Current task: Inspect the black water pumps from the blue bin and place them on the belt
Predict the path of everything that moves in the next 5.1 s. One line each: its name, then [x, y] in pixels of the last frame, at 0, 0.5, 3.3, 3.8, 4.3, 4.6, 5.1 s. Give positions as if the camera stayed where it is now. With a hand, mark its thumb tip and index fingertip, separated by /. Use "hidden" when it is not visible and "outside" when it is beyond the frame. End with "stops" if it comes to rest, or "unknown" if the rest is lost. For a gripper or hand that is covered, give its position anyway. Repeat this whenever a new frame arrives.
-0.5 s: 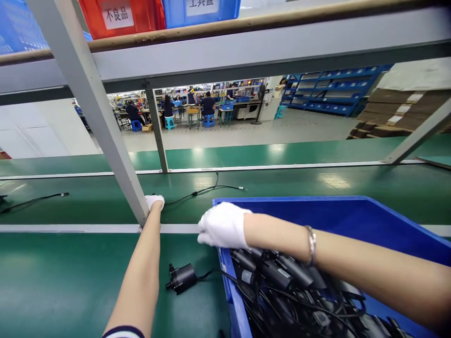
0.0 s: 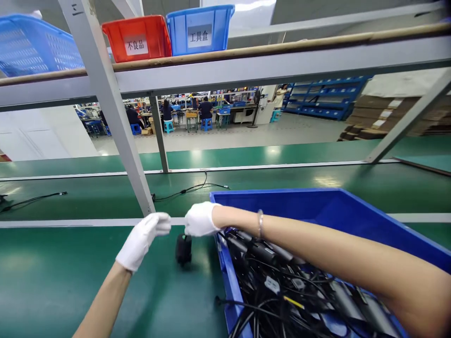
black water pump with cable: [123, 202] outside stops
black water pump with cable: [183, 249] [182, 179] hidden hidden outside outside [189, 180]
left hand: [164, 209]/[169, 210] [172, 163]/[195, 163] unknown
right hand: [184, 243]/[193, 240] [203, 180]/[212, 180] outside/[332, 18] outside/[340, 6] [326, 5]/[317, 60] [303, 42]/[290, 85] [220, 208]/[224, 202]

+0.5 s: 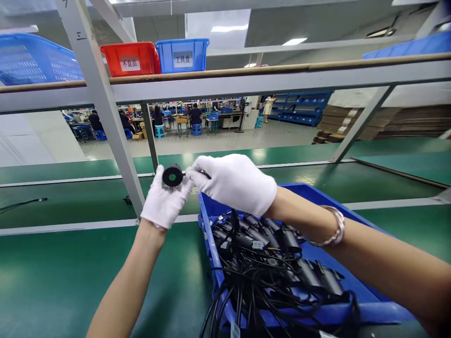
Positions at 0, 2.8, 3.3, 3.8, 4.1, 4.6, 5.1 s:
black water pump with cable: [172, 177] hidden hidden outside outside [179, 177] [195, 212]
right hand: [188, 173]/[195, 175] [257, 18]/[257, 69] [266, 17]/[265, 60] [254, 61]/[258, 89] [245, 80]/[244, 104] [201, 195]/[206, 192] [208, 230]/[222, 238]

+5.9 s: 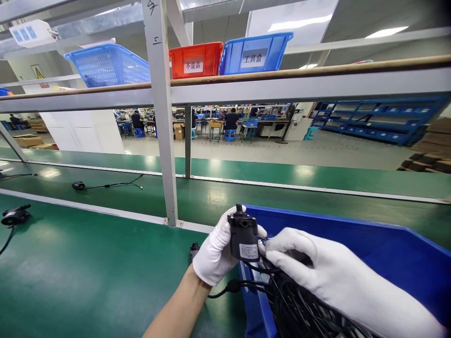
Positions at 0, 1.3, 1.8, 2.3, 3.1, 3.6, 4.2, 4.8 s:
black water pump with cable: [244, 236] [243, 180] [203, 166] [192, 196] hidden hidden [142, 209] [142, 209]
black water pump with cable: [370, 289] [370, 289] [370, 289] [370, 289] outside [339, 152] [228, 180] [246, 243]
left hand: [229, 221]/[245, 209] [266, 186]/[247, 172] [202, 158]/[204, 162] [201, 187]/[195, 184] unknown
right hand: [265, 251]/[270, 261] [270, 201]/[274, 212] [279, 157]/[286, 154] [333, 241]/[338, 234] outside unknown

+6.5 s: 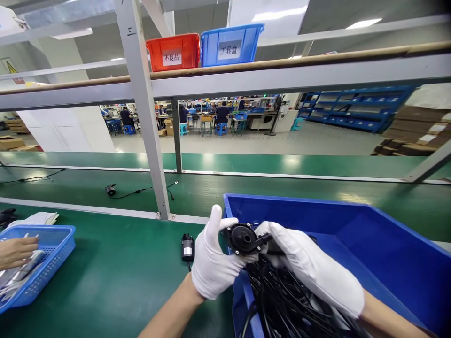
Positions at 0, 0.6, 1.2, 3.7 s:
black water pump with cable: [244, 239] [258, 223] [147, 115] [163, 213]
left hand: [252, 253]/[212, 206] [185, 204]/[185, 193] [152, 102]/[158, 108] [156, 220]/[150, 218]
right hand: [267, 223]/[260, 251] [282, 204]/[291, 238] [279, 201]/[282, 210] [330, 234]/[330, 238]

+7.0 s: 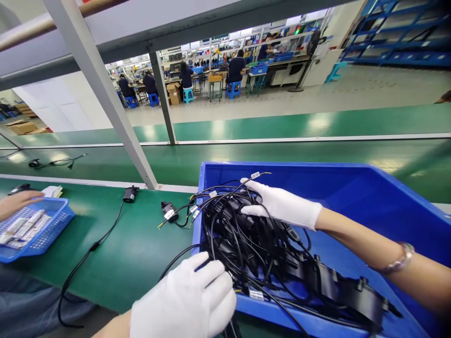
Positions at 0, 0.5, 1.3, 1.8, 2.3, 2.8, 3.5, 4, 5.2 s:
small white cable label: [255, 175] [255, 175] [253, 177] [219, 188] [233, 169] [210, 166] hidden hidden [70, 281]
black cable with yellow wire ends: [238, 187] [238, 189] [233, 192] [211, 190] [230, 181] [221, 177] [201, 186] hidden hidden
left hand: [229, 304]/[228, 298] [206, 218]/[200, 210] [205, 193]/[201, 194] [204, 188]/[204, 188] [192, 156]/[197, 160] [218, 177]/[216, 180] [202, 189]/[204, 188] [98, 261]/[116, 238] [2, 300]/[65, 286]

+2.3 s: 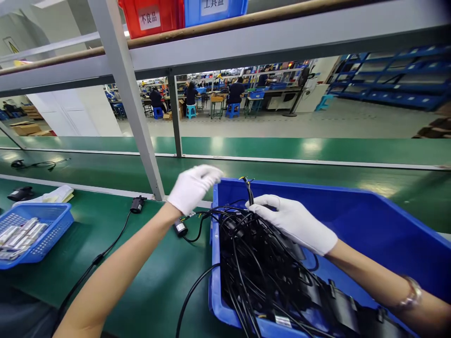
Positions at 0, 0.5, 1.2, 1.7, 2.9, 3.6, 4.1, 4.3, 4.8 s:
black water pump with cable: [137, 205] [137, 205] [137, 205] [137, 205] [137, 205] [137, 205] [133, 221] [137, 219] [138, 217]
small white cable label: [249, 186] [227, 181] hidden hidden [80, 295] outside [52, 288] [71, 275] [70, 292]
black cable with yellow wire ends: [251, 198] [243, 194] [226, 201] hidden hidden hidden hidden hidden hidden
left hand: [220, 171]/[222, 175] [243, 193]/[239, 196] [231, 204]/[231, 203] [127, 274]/[147, 250] [14, 314]/[78, 301] outside outside [30, 322]/[48, 313] [63, 302]/[71, 320]
right hand: [251, 206]/[249, 209] [251, 206]/[248, 211] [233, 198]/[233, 204] [148, 235]/[158, 236] [57, 304]/[71, 292] outside [31, 291]/[54, 293] [38, 286]/[62, 287] [36, 299]/[59, 300]

